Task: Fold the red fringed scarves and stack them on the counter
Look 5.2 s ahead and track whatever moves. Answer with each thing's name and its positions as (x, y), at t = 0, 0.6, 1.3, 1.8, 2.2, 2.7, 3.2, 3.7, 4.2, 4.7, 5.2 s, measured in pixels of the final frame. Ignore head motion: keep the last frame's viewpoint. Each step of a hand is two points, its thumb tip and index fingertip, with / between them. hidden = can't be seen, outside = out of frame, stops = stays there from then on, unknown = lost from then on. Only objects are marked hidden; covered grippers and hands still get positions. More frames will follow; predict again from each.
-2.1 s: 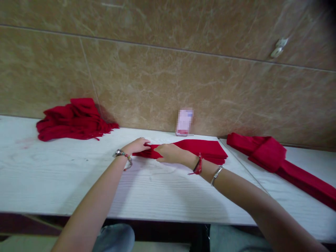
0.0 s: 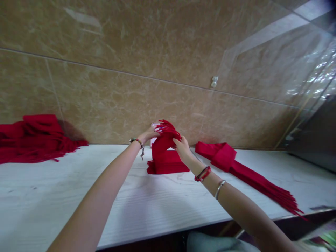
red fringed scarf: (162, 143) (175, 151) (177, 151) (174, 154) (174, 154) (172, 157) (170, 155) stops
left hand: (166, 132)/(168, 126) (166, 160)/(167, 143) (156, 159)/(166, 146) (156, 161)/(164, 151) (165, 153)/(167, 148) (170, 162)/(170, 153) (163, 162)/(165, 159) (161, 158)/(164, 159) (160, 157)/(161, 159) (158, 158)/(160, 162) (157, 159)/(162, 162)
right hand: (173, 138)/(175, 137) (187, 148)/(188, 145) (189, 151)/(192, 147) (188, 153)/(192, 150) unknown

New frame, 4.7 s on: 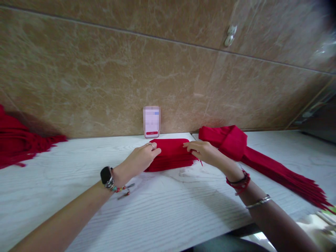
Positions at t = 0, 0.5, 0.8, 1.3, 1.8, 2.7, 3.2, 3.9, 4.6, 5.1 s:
red fringed scarf: (171, 147) (171, 147) (170, 148) (170, 148) (171, 148) (162, 151) (138, 154) (137, 155) (140, 154) (141, 153)
left hand: (152, 154)/(155, 158) (151, 155)/(157, 158) (154, 159)/(161, 160) (160, 172)/(166, 155) (164, 152)/(167, 142) (159, 157)/(159, 147) (130, 156)/(130, 145) (132, 156)/(135, 147) (126, 152)/(118, 142) (130, 157)/(114, 143)
right hand: (192, 150)/(186, 154) (193, 148)/(191, 157) (192, 152)/(182, 153) (187, 154)/(178, 154) (179, 147)/(174, 139) (165, 157)/(165, 144) (141, 170)/(143, 147) (140, 158)/(138, 146) (137, 145)/(133, 143) (120, 148)/(131, 150)

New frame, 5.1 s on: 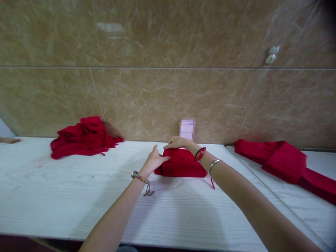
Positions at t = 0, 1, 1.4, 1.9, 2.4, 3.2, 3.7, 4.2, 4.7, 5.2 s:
red fringed scarf: (180, 156) (180, 158) (177, 157) (175, 159) (180, 159) (180, 157) (174, 159) (173, 156) (170, 156) (145, 154)
stack of folded red scarves: (180, 172) (180, 172) (180, 172) (180, 172) (180, 172) (180, 172) (180, 172) (180, 172) (172, 171) (146, 171)
left hand: (171, 158)/(157, 145) (172, 162)/(160, 147) (163, 152)/(159, 144) (170, 163)/(169, 153) (174, 163)/(173, 154) (170, 170)/(174, 152) (172, 154)/(172, 150) (160, 147)/(161, 140) (146, 158)/(142, 159) (136, 163)/(137, 149)
right hand: (164, 149)/(171, 152) (166, 151)/(167, 154) (169, 147)/(166, 144) (179, 159)/(175, 151) (188, 158)/(184, 150) (186, 168)/(182, 148) (175, 157)/(172, 152) (185, 154)/(182, 143) (181, 168)/(178, 152) (156, 164)/(157, 149)

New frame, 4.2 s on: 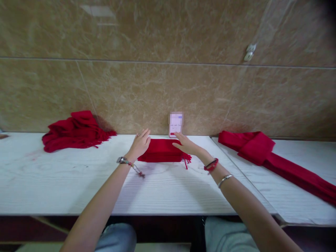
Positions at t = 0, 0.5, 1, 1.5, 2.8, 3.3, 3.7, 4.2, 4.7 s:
red fringed scarf: (162, 146) (159, 146) (136, 146) (137, 146) (140, 145) (141, 145) (142, 144) (142, 145) (146, 147)
stack of folded red scarves: (161, 158) (159, 158) (136, 158) (140, 157) stops
left hand: (149, 139)/(151, 133) (138, 149)/(134, 151) (128, 153)/(129, 141) (123, 153)/(126, 151) (124, 154)/(126, 154) (130, 149)/(133, 152) (129, 149)/(132, 152) (132, 144)/(136, 143) (144, 155)/(143, 143)
right hand: (172, 144)/(171, 134) (169, 156)/(167, 143) (146, 154)/(148, 141) (149, 150)/(143, 148) (157, 149)/(153, 150) (153, 150)/(149, 150) (155, 148)/(154, 150) (157, 154)/(150, 153) (152, 142)/(151, 137)

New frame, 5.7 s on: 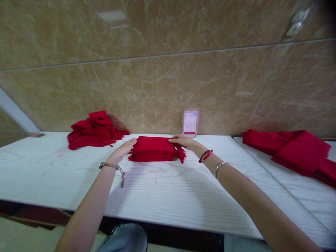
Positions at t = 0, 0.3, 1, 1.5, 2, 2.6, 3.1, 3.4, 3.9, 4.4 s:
red fringed scarf: (155, 144) (157, 142) (169, 148) (172, 158) (170, 158) (168, 155) (168, 153) (168, 154) (165, 153) (165, 154)
stack of folded red scarves: (153, 157) (153, 157) (134, 161) (129, 163) stops
left hand: (138, 139)/(142, 140) (138, 138)/(142, 139) (130, 148)/(128, 144) (157, 157)/(160, 152) (159, 161)/(166, 164) (167, 163)/(175, 164) (167, 162)/(176, 164) (166, 166)/(174, 168) (171, 168)/(175, 168) (182, 174)/(189, 166)
right hand: (169, 142)/(170, 143) (172, 138)/(173, 137) (216, 148)/(216, 146) (212, 158)/(206, 150) (222, 166)/(207, 164) (226, 166)/(213, 163) (227, 168)/(213, 164) (228, 170)/(214, 168) (227, 171)/(217, 170) (227, 179)/(213, 170)

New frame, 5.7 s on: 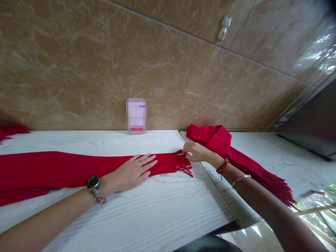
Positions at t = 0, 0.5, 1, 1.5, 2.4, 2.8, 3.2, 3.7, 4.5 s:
red fringed scarf: (87, 167) (92, 166) (92, 168) (91, 168) (84, 170) (91, 170) (79, 178) (91, 175) (94, 165)
left hand: (150, 173)/(158, 163) (150, 174)/(158, 164) (150, 173)/(157, 163) (150, 173)/(157, 163) (151, 174)/(158, 163) (153, 175)/(159, 163) (99, 160)/(106, 148) (88, 181)/(96, 169) (96, 178)/(108, 179)
right hand: (186, 156)/(184, 158) (185, 170)/(185, 174) (187, 169)/(189, 171) (189, 168)/(189, 173) (173, 167)/(168, 152) (187, 163)/(180, 149) (126, 179)/(123, 156) (135, 183)/(126, 168) (152, 174)/(149, 176)

